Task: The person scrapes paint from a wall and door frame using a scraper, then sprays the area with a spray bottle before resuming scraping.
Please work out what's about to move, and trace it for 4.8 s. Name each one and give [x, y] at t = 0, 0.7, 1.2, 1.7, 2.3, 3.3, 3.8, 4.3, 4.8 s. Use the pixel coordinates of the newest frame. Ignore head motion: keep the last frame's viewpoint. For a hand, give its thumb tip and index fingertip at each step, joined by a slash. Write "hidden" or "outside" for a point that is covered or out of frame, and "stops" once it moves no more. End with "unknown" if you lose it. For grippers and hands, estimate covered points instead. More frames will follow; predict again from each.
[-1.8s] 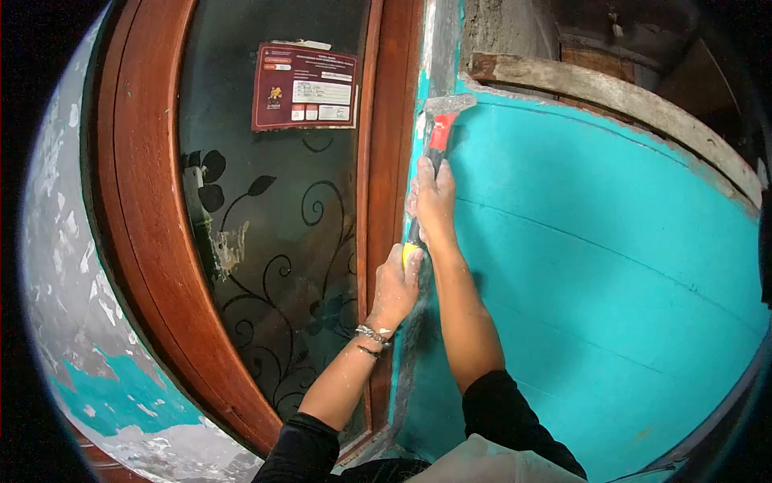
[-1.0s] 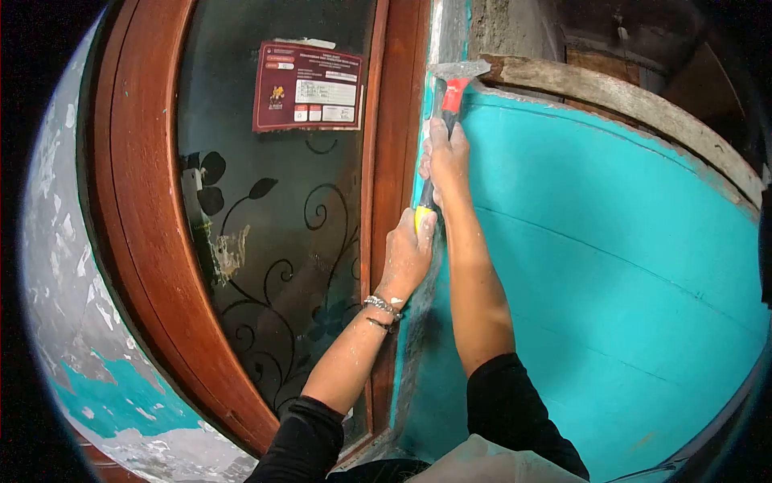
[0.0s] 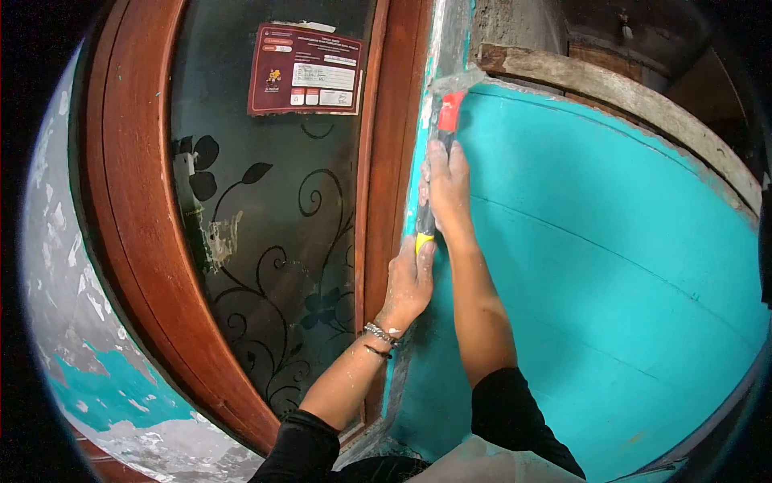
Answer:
long paint scraper with red, grey and yellow handle: [438, 164] [441, 134] [428, 227] [419, 271] [417, 270] [416, 274] [424, 269] [425, 276] [421, 270]
left hand: [430, 242]/[423, 247] [430, 205]/[421, 215] [415, 299]/[407, 304] [404, 339]/[395, 343] [400, 329]/[392, 332] [398, 331]/[392, 329] [414, 325]/[408, 325] [409, 334]/[400, 326] [404, 327]/[397, 328]
right hand: [437, 143]/[434, 153] [438, 107]/[435, 117] [424, 212]/[421, 221] [411, 270]/[409, 277] [406, 270]/[405, 271] [411, 272]/[405, 275] [416, 266]/[416, 263] [422, 270]/[414, 275] [414, 262]/[410, 264]

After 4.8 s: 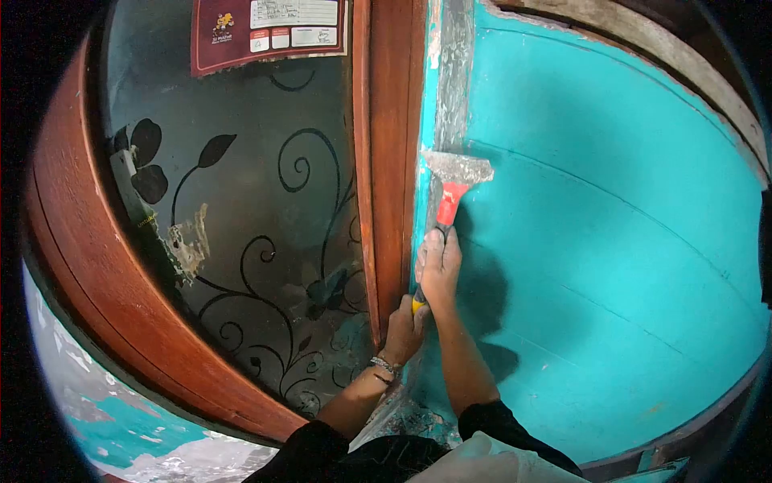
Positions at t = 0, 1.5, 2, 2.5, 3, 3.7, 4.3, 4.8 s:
long paint scraper with red, grey and yellow handle: [439, 237] [440, 220] [441, 207] [444, 179] [464, 138] [444, 184] [444, 161] [443, 210]
left hand: [424, 302]/[415, 303] [425, 294]/[415, 296] [425, 285]/[415, 287] [430, 260]/[418, 262] [443, 228]/[427, 232] [431, 269]/[423, 274] [429, 250]/[419, 258] [433, 290]/[427, 296]
right hand: [432, 230]/[426, 231] [434, 211]/[428, 216] [439, 196]/[432, 209] [441, 161]/[433, 173] [464, 115]/[454, 133] [435, 168]/[434, 176] [435, 142]/[436, 145] [434, 201]/[435, 207]

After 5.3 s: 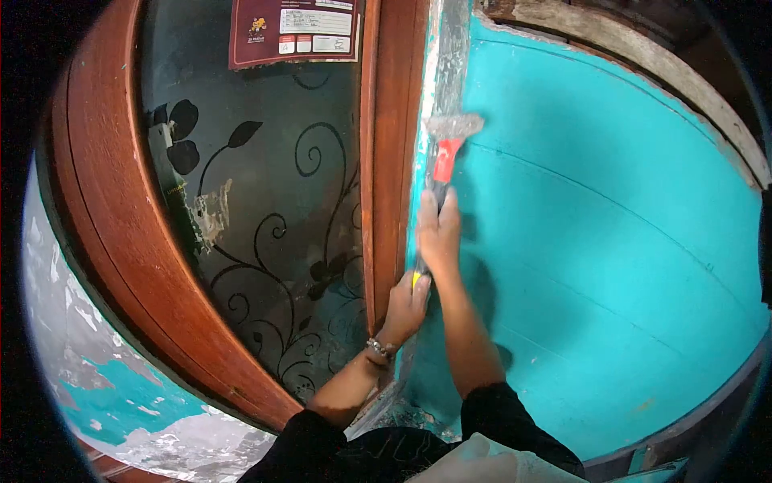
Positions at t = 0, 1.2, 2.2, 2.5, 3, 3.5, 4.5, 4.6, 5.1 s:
long paint scraper with red, grey and yellow handle: [435, 200] [420, 279] [426, 262] [426, 264] [438, 218] [427, 260] [426, 242] [427, 240] [439, 161]
left hand: [425, 276]/[421, 281] [407, 331]/[402, 340] [413, 311]/[406, 319] [418, 314]/[412, 321] [426, 276]/[420, 282] [417, 316]/[410, 323] [413, 298]/[404, 304] [414, 297]/[403, 304] [426, 225]/[414, 240]
right hand: [426, 194]/[428, 197] [419, 237]/[419, 253] [425, 214]/[428, 234] [425, 224]/[428, 240] [442, 165]/[446, 191] [430, 217]/[434, 240] [430, 190]/[432, 208] [430, 188]/[431, 205] [448, 95]/[441, 111]

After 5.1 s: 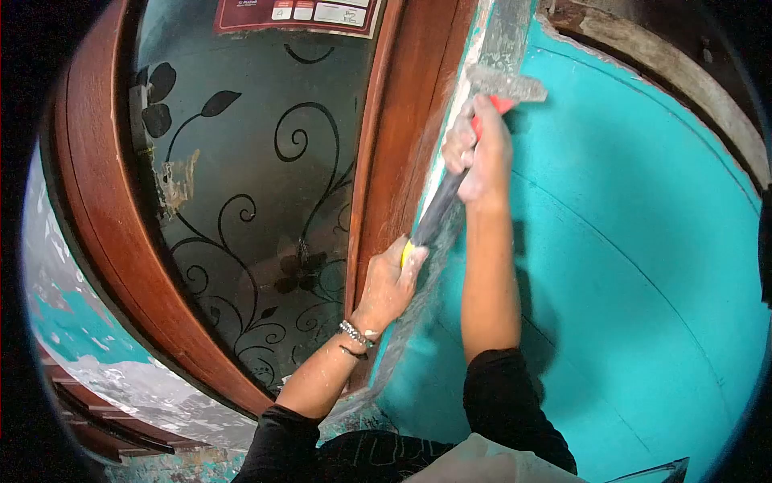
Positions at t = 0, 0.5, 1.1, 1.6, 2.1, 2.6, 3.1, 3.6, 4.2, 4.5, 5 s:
long paint scraper with red, grey and yellow handle: [456, 176] [437, 260] [394, 333] [396, 330] [397, 325] [404, 319] [411, 311] [414, 308] [424, 282] [417, 304] [402, 340]
left hand: [424, 248]/[408, 259] [406, 320]/[401, 317] [368, 369]/[364, 378] [366, 367]/[359, 375] [364, 364]/[359, 369] [376, 361]/[375, 365] [383, 354]/[382, 361] [389, 350]/[387, 359] [395, 331]/[392, 339] [392, 351]/[393, 353] [384, 382]/[384, 391]
right hand: [483, 98]/[470, 116] [462, 205]/[447, 230] [403, 293]/[396, 304] [406, 287]/[405, 306] [411, 279]/[404, 295] [412, 271]/[410, 288] [419, 261]/[415, 279] [421, 253]/[418, 270] [433, 228]/[431, 248] [429, 251]/[427, 270] [408, 297]/[410, 315]

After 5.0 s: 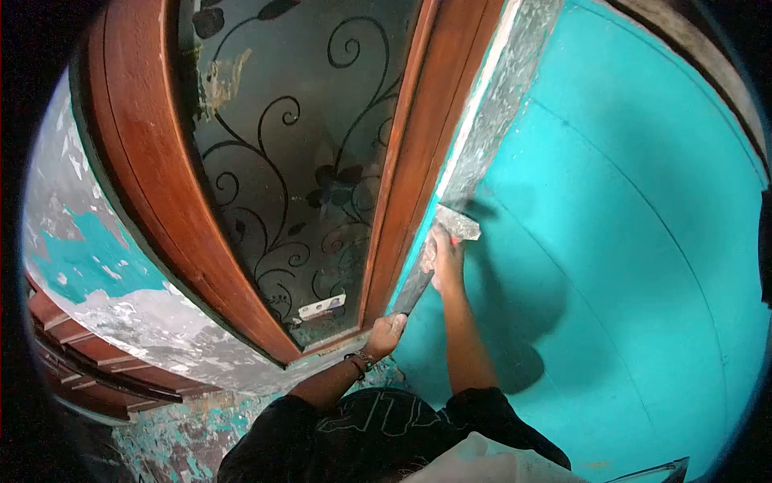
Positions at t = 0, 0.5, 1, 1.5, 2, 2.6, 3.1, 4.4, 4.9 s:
long paint scraper with red, grey and yellow handle: [425, 269] [420, 275] [421, 272] [434, 273] [462, 276] [449, 281] [447, 272] [503, 233] [513, 220]
left hand: [402, 314]/[402, 324] [400, 315]/[400, 325] [399, 313]/[398, 321] [418, 323]/[419, 339] [446, 330]/[448, 340] [370, 368]/[362, 353] [265, 434]/[255, 428] [313, 445]/[303, 440] [289, 432]/[280, 428]
right hand: [436, 223]/[437, 242] [431, 228]/[432, 246] [429, 227]/[430, 243] [428, 273]/[421, 269] [453, 289]/[442, 287] [443, 291]/[437, 296] [440, 281]/[437, 286] [499, 242]/[506, 241] [507, 231]/[512, 240]

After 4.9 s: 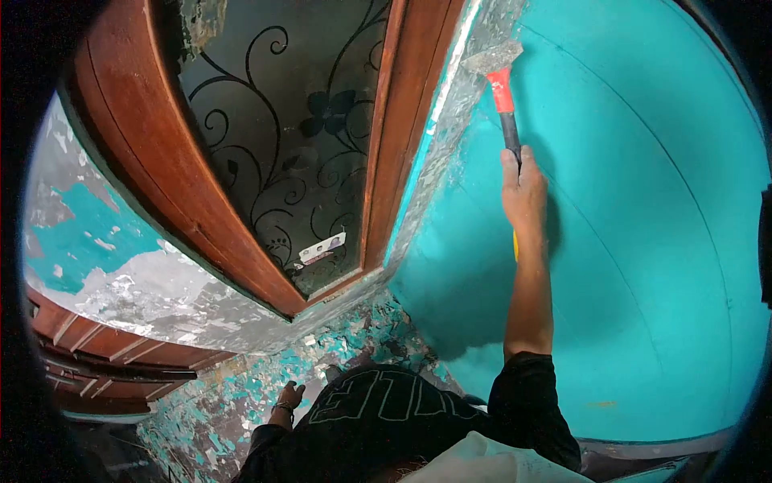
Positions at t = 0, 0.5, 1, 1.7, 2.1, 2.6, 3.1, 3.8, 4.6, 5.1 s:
long paint scraper with red, grey and yellow handle: [511, 139] [486, 173] [509, 139] [511, 152] [514, 146] [495, 148] [479, 175] [424, 271] [465, 230] [519, 106]
left hand: [302, 386]/[293, 384] [299, 381]/[290, 376] [302, 379]/[292, 373] [332, 336]/[323, 324] [308, 365]/[299, 354] [325, 341]/[316, 328] [311, 355]/[303, 345] [423, 247]/[433, 256] [420, 211]/[443, 229] [307, 400]/[306, 403]
right hand: [507, 149]/[513, 159] [481, 187]/[487, 189] [503, 147]/[517, 154] [505, 157]/[511, 166] [501, 156]/[508, 161] [485, 153]/[495, 160] [471, 180]/[483, 186] [430, 283]/[420, 281] [444, 237]/[450, 231] [520, 85]/[512, 90]

